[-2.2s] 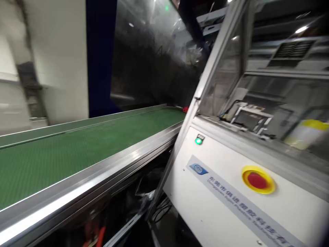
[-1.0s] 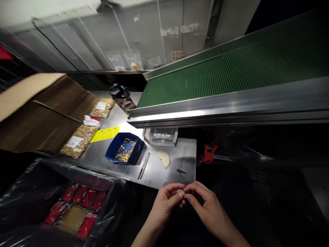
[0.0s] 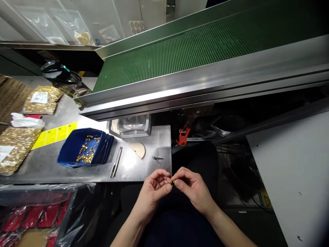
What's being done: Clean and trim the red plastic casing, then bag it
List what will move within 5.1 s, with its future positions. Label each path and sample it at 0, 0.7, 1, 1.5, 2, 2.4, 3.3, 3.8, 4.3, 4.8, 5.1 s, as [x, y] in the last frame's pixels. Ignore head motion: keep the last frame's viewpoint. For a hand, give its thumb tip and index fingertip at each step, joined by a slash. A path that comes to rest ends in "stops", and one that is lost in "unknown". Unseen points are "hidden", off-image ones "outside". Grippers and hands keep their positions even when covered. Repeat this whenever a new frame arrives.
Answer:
small brass insert: [173, 183] [164, 200] [165, 191] [168, 174] [164, 166] [169, 166] [178, 171] [181, 176] [179, 177] [179, 179] [178, 180]
left hand: [173, 186]/[169, 177] [170, 197]/[167, 192] [164, 188]/[164, 185] [169, 175]/[166, 172] unknown
right hand: [174, 182]/[171, 183] [167, 202]/[163, 204] [169, 192]/[164, 193] [171, 174]/[168, 175] [166, 167]/[163, 167] [172, 167]/[168, 167] [180, 168]/[177, 174] [182, 177]/[178, 176] [181, 177]/[178, 178] [182, 179]/[178, 181] [180, 178]/[178, 182]

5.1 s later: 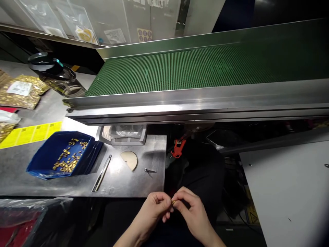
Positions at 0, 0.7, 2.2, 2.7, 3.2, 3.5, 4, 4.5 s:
small brass insert: [172, 202] [174, 196] [170, 205] [171, 205] [173, 205] [173, 204] [172, 203] [174, 200]
left hand: [173, 199]/[172, 208] [174, 194]/[171, 199] [172, 206]/[170, 211] [171, 205]/[171, 210] [175, 205]/[174, 211] [175, 205]/[174, 211] [173, 201]/[173, 208] [175, 199]/[176, 207]
right hand: [175, 200]/[173, 205] [173, 195]/[172, 200] [172, 206]/[170, 207] [173, 206]/[171, 207] [176, 204]/[173, 207] [176, 203]/[173, 207] [174, 202]/[171, 203] [177, 201]/[173, 202]

